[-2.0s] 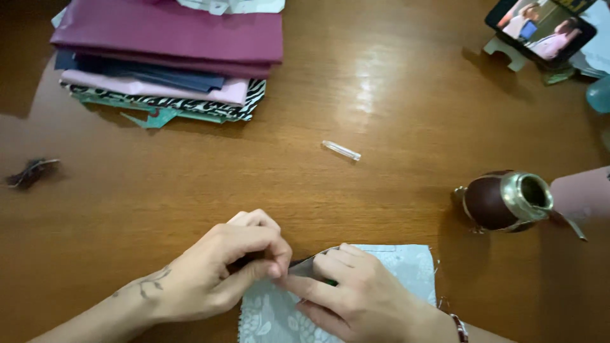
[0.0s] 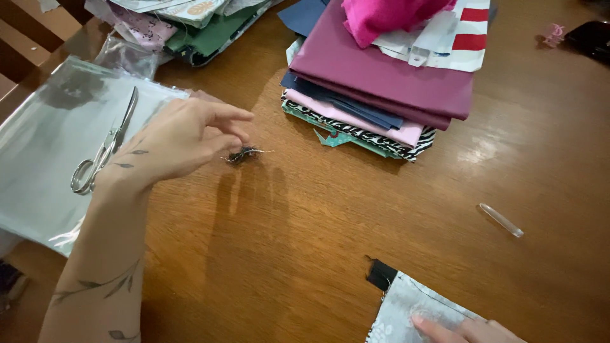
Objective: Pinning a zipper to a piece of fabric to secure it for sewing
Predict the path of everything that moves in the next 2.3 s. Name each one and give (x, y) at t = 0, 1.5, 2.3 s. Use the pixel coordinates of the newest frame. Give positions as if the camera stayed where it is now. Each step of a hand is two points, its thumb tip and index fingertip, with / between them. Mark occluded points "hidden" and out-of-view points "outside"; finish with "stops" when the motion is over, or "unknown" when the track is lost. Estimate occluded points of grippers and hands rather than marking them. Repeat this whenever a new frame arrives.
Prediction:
light blue patterned fabric with black zipper: (419, 316) outside (477, 340)
left hand: (229, 136)/(255, 116) (428, 313)/(422, 309) (432, 295)/(441, 255)
right hand: outside/(440, 319) (509, 341)/(477, 321) (483, 285)/(463, 280)

